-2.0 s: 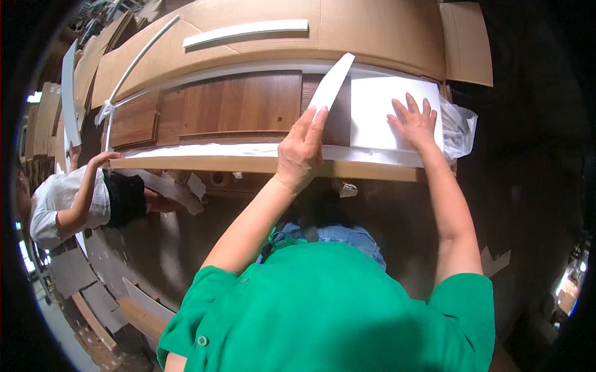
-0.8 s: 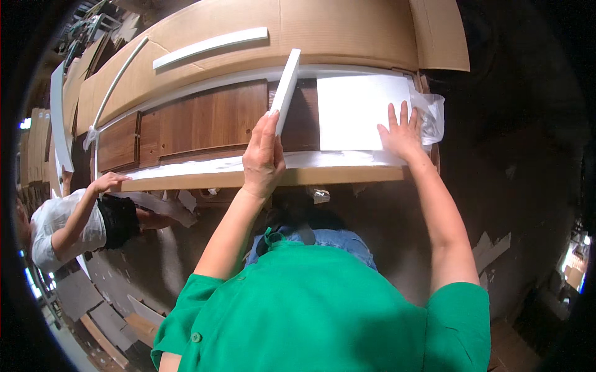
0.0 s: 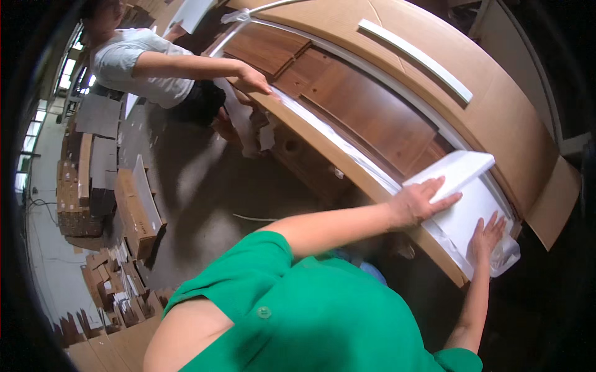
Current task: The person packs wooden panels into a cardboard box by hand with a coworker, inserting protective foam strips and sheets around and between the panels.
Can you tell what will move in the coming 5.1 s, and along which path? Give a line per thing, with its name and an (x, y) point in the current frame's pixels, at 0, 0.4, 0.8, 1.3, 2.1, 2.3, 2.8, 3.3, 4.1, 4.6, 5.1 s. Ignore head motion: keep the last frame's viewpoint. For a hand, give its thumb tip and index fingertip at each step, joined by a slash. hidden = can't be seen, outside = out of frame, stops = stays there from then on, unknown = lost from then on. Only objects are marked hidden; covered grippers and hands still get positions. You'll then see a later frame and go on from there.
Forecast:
small thick white foam block: (450, 174) (456, 181) (456, 186) (442, 175) (443, 170) (444, 171) (433, 162) stops
slotted brown wooden panel: (265, 48) (265, 48) (265, 48) (265, 48) (265, 48) (265, 48) (265, 48) (265, 48) (265, 48) (274, 69) (286, 61)
left hand: (438, 204)/(460, 198) (447, 211)/(468, 206) (431, 213)/(441, 198) (415, 195)/(416, 180) (426, 221)/(442, 206) (430, 222)/(449, 203) (428, 213)/(444, 190) (419, 193)/(427, 158) (294, 101)/(294, 96) (290, 98)/(292, 85) (290, 91)/(292, 66)

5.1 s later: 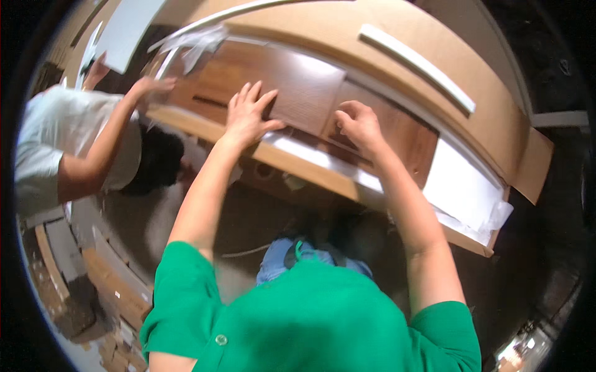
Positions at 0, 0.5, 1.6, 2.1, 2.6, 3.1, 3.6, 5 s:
short white foam strip: (422, 65) (400, 62) (373, 160) (344, 177) (344, 177) hidden hidden hidden
slotted brown wooden panel: (265, 86) (262, 86) (264, 76) (309, 101) (327, 112) (329, 119) (328, 117) (300, 105)
left hand: (276, 124)/(271, 90) (279, 117)/(274, 87) (285, 135)/(288, 88) (292, 131)/(293, 110) (292, 111)/(285, 104) (278, 85)/(274, 83) (280, 105)/(271, 85) (300, 105)/(287, 75)
right hand: (342, 111)/(343, 105) (440, 109)/(441, 94) (418, 194)/(421, 186) (380, 138)/(389, 130) (395, 147)/(408, 151) (392, 148)/(397, 159) (393, 163)/(396, 163) (375, 117)/(376, 106)

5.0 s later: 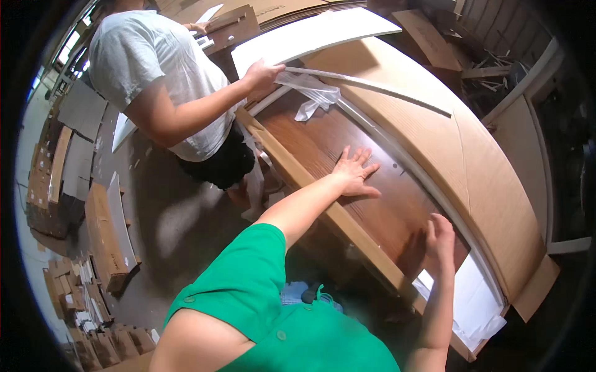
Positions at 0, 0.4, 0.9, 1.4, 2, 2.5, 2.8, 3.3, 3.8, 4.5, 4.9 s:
large white foam sheet: (312, 37) (312, 37) (312, 37) (312, 37) (312, 37) (312, 37) (312, 37) (312, 37) (312, 37) (312, 37) (363, 62)
left hand: (379, 192)/(376, 160) (381, 195)/(381, 163) (382, 197)/(382, 166) (377, 195)/(377, 164) (353, 168)/(352, 159) (352, 165)/(350, 154) (354, 168)/(353, 156) (361, 205)/(359, 198) (365, 200)/(361, 190) (372, 205)/(368, 198) (376, 204)/(371, 196)
right hand: (430, 224)/(434, 214) (412, 207)/(419, 193) (397, 173)/(401, 159) (399, 190)/(405, 176) (402, 199)/(408, 187) (411, 210)/(419, 199) (426, 222)/(436, 213) (424, 212)/(434, 203) (418, 206)/(421, 196) (425, 148)/(408, 149) (457, 92)/(423, 69)

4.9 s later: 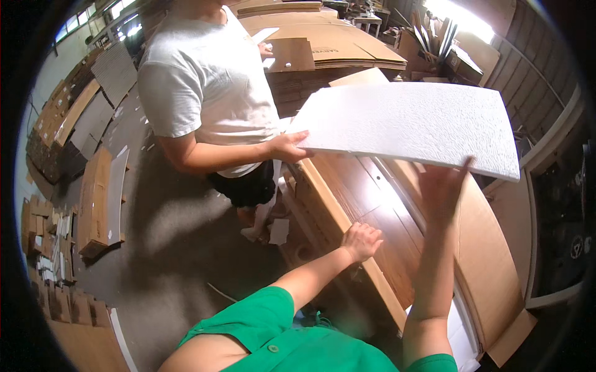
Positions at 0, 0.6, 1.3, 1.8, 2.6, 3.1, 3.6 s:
large white foam sheet: (405, 123) (470, 262) (451, 342) (447, 342) (450, 337) stops
left hand: (381, 241)/(378, 234) (371, 238)/(368, 232) (405, 327)/(420, 306) (400, 320)/(415, 304) (407, 322)/(421, 303) (414, 312)/(421, 297) (353, 259)/(355, 240)
right hand: (466, 158)/(446, 138) (487, 338)/(485, 331) outside outside outside/(448, 363) (443, 353)/(457, 344) (455, 291)/(454, 280)

